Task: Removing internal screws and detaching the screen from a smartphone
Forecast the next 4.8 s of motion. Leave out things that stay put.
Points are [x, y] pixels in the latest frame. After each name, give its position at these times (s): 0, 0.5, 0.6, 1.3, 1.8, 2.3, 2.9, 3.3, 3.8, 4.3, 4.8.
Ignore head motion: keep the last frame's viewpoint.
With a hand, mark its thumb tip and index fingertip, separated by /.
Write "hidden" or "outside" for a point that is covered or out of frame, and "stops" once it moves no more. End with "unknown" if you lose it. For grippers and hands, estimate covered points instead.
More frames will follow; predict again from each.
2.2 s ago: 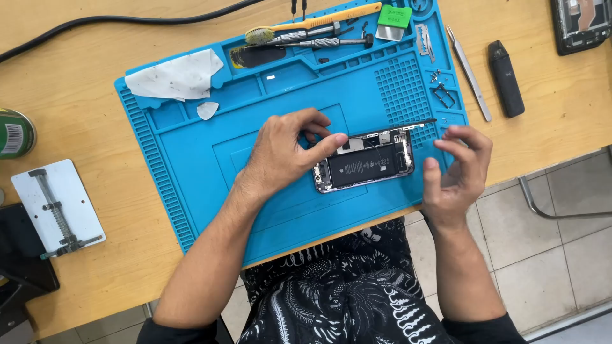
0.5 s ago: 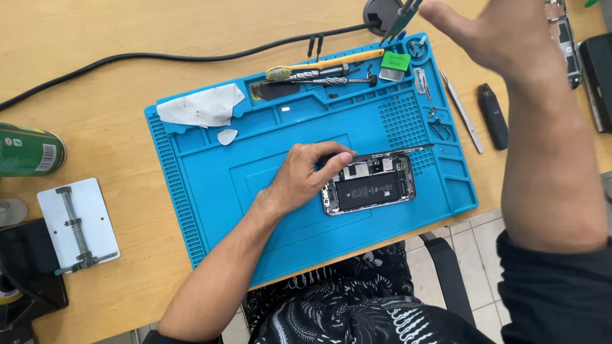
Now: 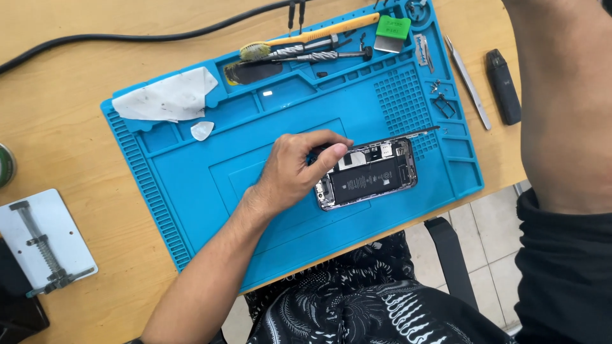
green-capped screwdriver: hidden [562, 73] [521, 137] [495, 170] [393, 208] [450, 161] [424, 164] [425, 162] [415, 160] [416, 152] [417, 150]

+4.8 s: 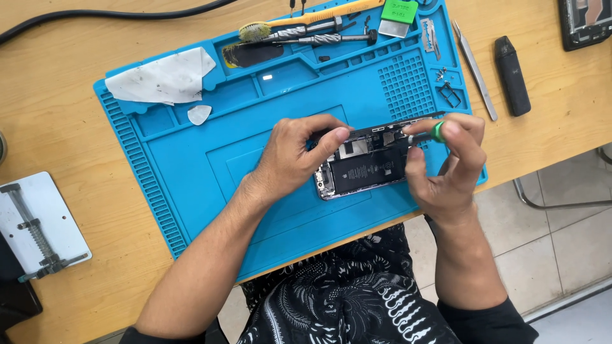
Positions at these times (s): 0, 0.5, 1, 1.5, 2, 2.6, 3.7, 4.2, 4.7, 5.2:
green-capped screwdriver: [419, 138] [423, 133] [422, 138] [422, 136] [425, 136] [506, 142] [452, 183] [494, 193] [536, 145] [446, 151]
right hand: [404, 145]/[440, 126] [409, 143]/[453, 122] [405, 146]/[459, 123] [403, 145]/[465, 118] [404, 148]/[480, 117] [481, 139]/[505, 124] [430, 158]/[434, 144] [442, 175]/[460, 154] [519, 156]/[517, 140] [430, 154]/[519, 152]

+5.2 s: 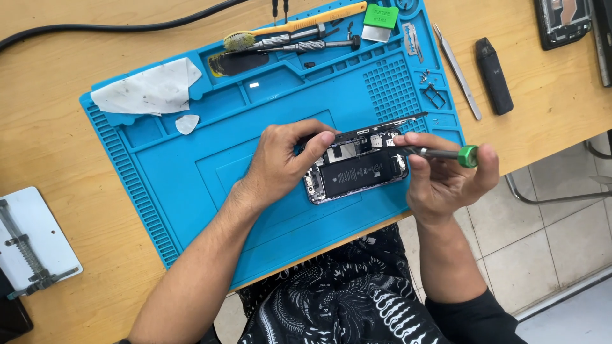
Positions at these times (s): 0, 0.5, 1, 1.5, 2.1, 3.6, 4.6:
green-capped screwdriver: [430, 153] [409, 144] [412, 141] [411, 141] [402, 135] [409, 128] [492, 121]
right hand: [416, 156]/[499, 151] [396, 149]/[448, 145] [399, 147]/[451, 137] [399, 147]/[452, 137] [390, 140]/[433, 122] [405, 131]/[435, 116] [507, 122]/[552, 123]

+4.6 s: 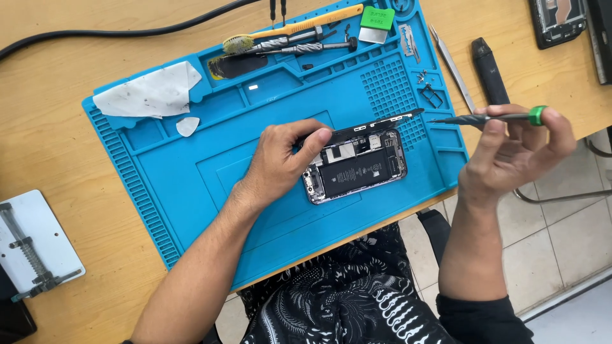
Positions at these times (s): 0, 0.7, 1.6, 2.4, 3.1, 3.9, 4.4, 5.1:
green-capped screwdriver: [488, 118] [472, 138] [458, 163] [499, 148] [425, 161] [410, 156] [411, 153] [389, 151]
right hand: [502, 119]/[546, 119] [440, 128]/[445, 109] [426, 149]/[423, 139] [484, 155]/[473, 144] [405, 163]/[476, 161] [394, 159]/[454, 149] [395, 158]/[456, 145] [378, 157]/[415, 139]

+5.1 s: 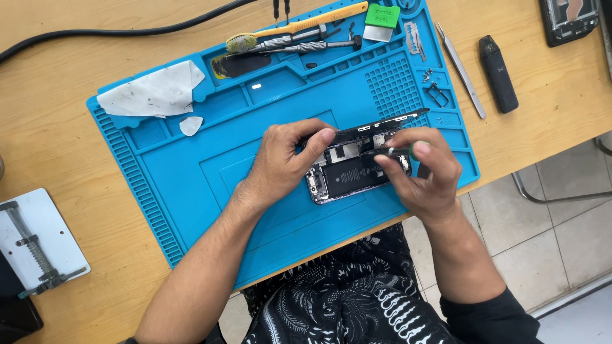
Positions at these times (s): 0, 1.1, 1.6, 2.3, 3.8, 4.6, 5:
green-capped screwdriver: [394, 151] [400, 144] [397, 141] [402, 138] [478, 148] [462, 166] [449, 190]
right hand: [383, 157]/[421, 139] [387, 152]/[422, 128] [386, 149]/[422, 121] [388, 151]/[438, 114] [454, 142]/[551, 148] [430, 151]/[431, 129] [422, 173]/[422, 158]

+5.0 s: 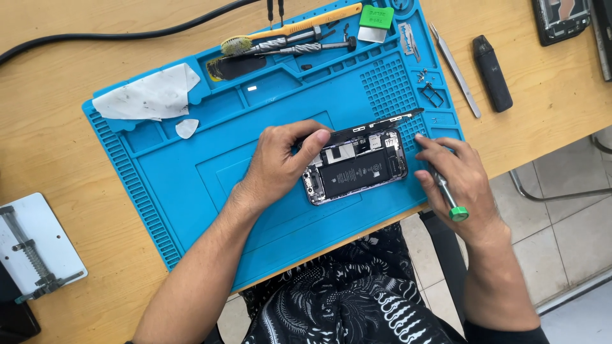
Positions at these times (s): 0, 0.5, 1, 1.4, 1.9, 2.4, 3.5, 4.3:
green-capped screwdriver: [445, 189] [461, 57] [287, 78] [295, 59] stops
left hand: [325, 132]/[334, 141] [330, 143]/[338, 144] [328, 145]/[334, 149] [327, 139]/[333, 149] [329, 138]/[336, 144] [326, 137]/[334, 143] [327, 138]/[336, 142] [330, 132]/[339, 131]
right hand: [418, 173]/[418, 157] [457, 75]/[455, 60] [302, 76]/[293, 59] [394, 147]/[395, 143] [372, 152]/[372, 152] [372, 154]/[376, 154] [426, 162]/[421, 152] [377, 176]/[377, 152]

